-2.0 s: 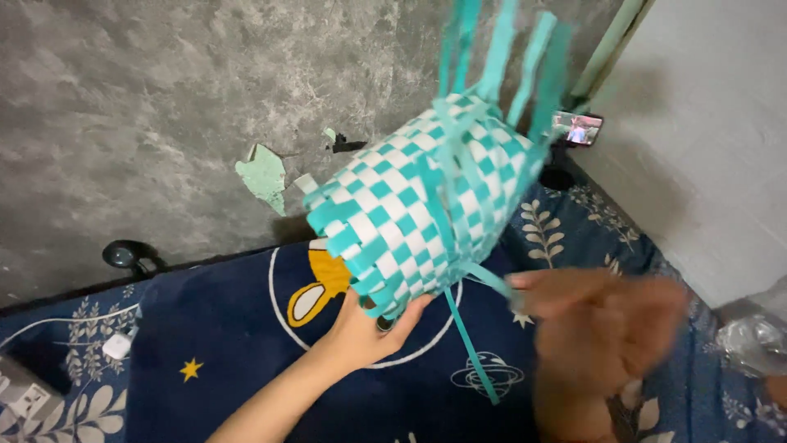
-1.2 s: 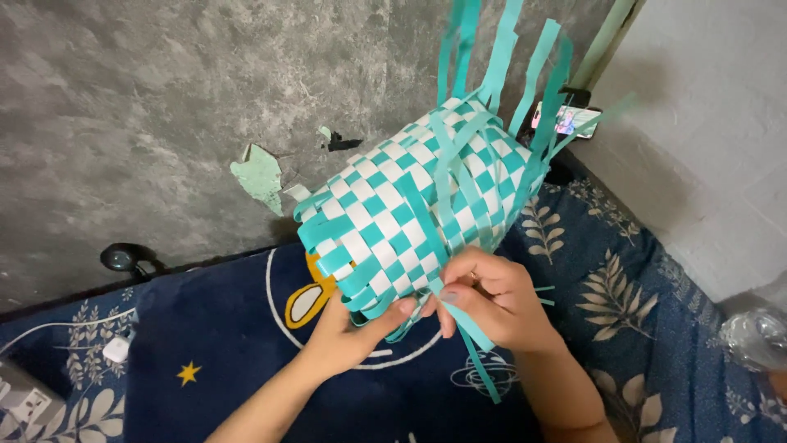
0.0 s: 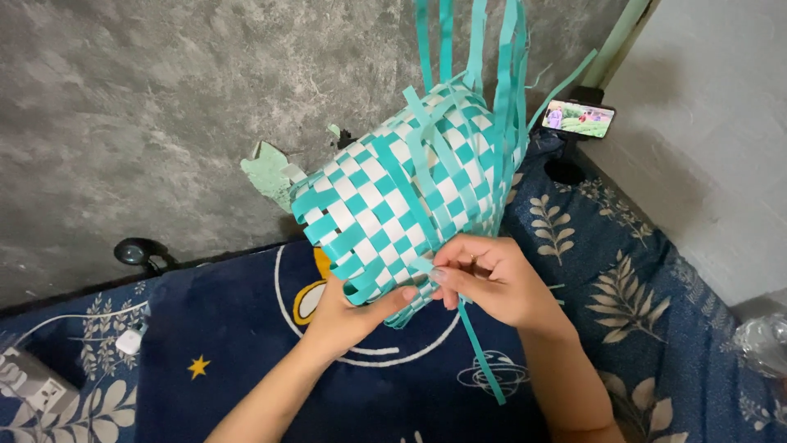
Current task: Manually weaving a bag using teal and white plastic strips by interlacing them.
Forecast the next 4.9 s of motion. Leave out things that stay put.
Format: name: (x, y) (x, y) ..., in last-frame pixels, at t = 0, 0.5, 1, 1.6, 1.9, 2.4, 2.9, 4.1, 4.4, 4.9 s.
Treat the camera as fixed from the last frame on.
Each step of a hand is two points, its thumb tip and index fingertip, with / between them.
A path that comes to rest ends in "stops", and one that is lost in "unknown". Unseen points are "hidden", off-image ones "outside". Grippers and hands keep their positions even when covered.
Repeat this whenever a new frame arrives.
left hand: (409, 290)/(397, 233) (406, 281)/(397, 233) (402, 272)/(403, 254) (415, 275)/(415, 264) (413, 301)/(406, 268) (395, 297)/(383, 256) (388, 276)/(368, 232) (390, 270)/(389, 250) (394, 285)/(391, 266) (397, 289)/(396, 279)
right hand: (436, 275)/(428, 275) (433, 272)/(430, 277) (440, 273)/(431, 267) (434, 261)/(439, 276) (433, 268)/(441, 287) (428, 279)/(436, 296) (424, 270)/(426, 286) (424, 259)/(424, 274) (421, 265)/(418, 276) (418, 266)/(417, 284)

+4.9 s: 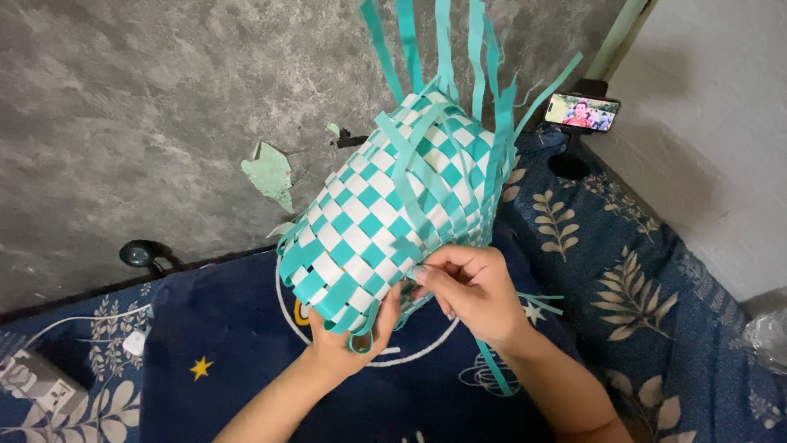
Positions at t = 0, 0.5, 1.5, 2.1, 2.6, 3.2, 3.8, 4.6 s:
teal and white woven bag: (393, 212) (386, 205) (388, 201) (420, 203) (422, 213) (407, 192) (417, 186) (411, 189)
left hand: (396, 292)/(394, 283) (378, 280)/(367, 253) (396, 292)/(379, 235) (416, 303)/(424, 240) (419, 284)/(423, 248) (410, 232)/(411, 216) (402, 255)/(397, 220) (391, 262)/(392, 217)
right hand: (416, 269)/(415, 288) (414, 267)/(404, 279) (423, 263)/(419, 273) (443, 266)/(439, 277) (450, 286)/(437, 278) (439, 254)/(423, 248) (437, 249)/(445, 273) (429, 253)/(432, 277)

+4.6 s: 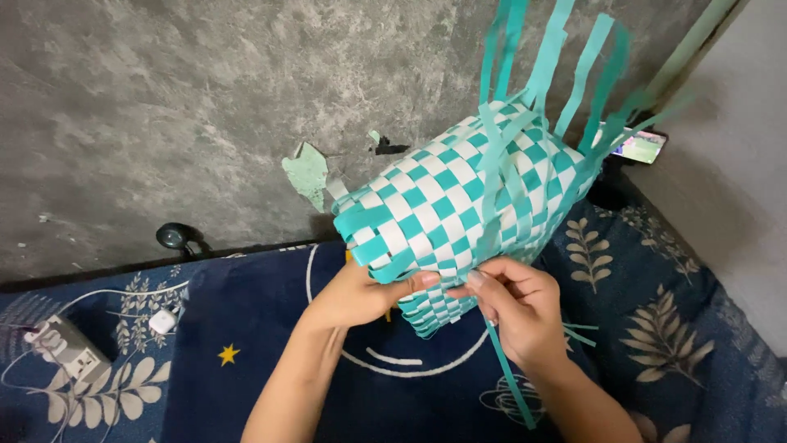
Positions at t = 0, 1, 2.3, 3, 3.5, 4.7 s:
teal and white woven bag: (460, 207) (453, 204) (461, 208) (465, 206) (466, 206) (494, 224)
left hand: (433, 278)/(435, 232) (436, 270)/(442, 247) (459, 291)/(430, 298) (461, 298)/(451, 277) (464, 300)/(451, 285) (477, 320)/(489, 276)
right hand: (473, 273)/(473, 298) (478, 273)/(476, 282) (490, 285)/(501, 299) (485, 282)/(488, 292) (496, 291)/(508, 315) (482, 305)/(488, 279)

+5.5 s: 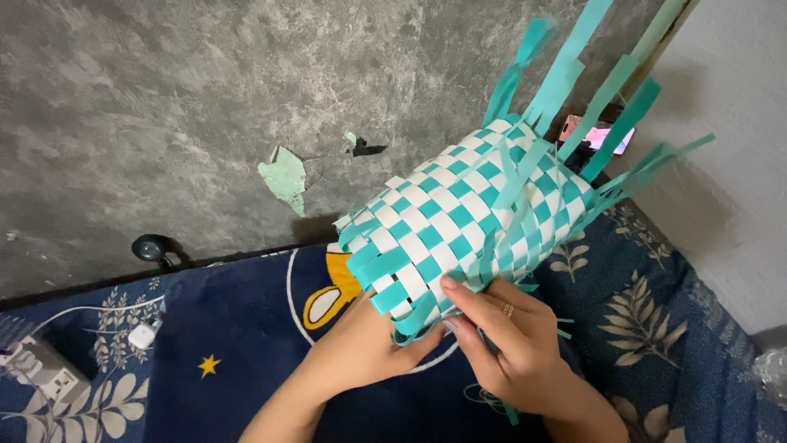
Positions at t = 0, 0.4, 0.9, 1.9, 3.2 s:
left hand: (445, 325)/(453, 279) (445, 327)/(451, 281) (447, 325)/(452, 285) (450, 325)/(449, 301) (441, 320)/(440, 304)
right hand: (459, 317)/(447, 281) (453, 320)/(438, 287) (449, 321)/(435, 288) (451, 324)/(468, 277) (531, 305)/(526, 284)

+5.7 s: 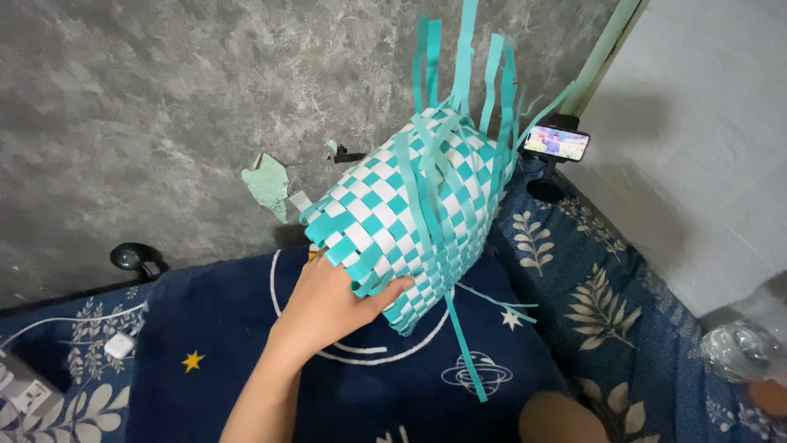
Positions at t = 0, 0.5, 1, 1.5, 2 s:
teal and white woven bag: (411, 215) (415, 217) (402, 215) (394, 216) (364, 201)
left hand: (399, 277)/(382, 266) (413, 280)/(391, 267) (396, 272)/(383, 255) (393, 270)/(365, 263) (320, 186)/(268, 165)

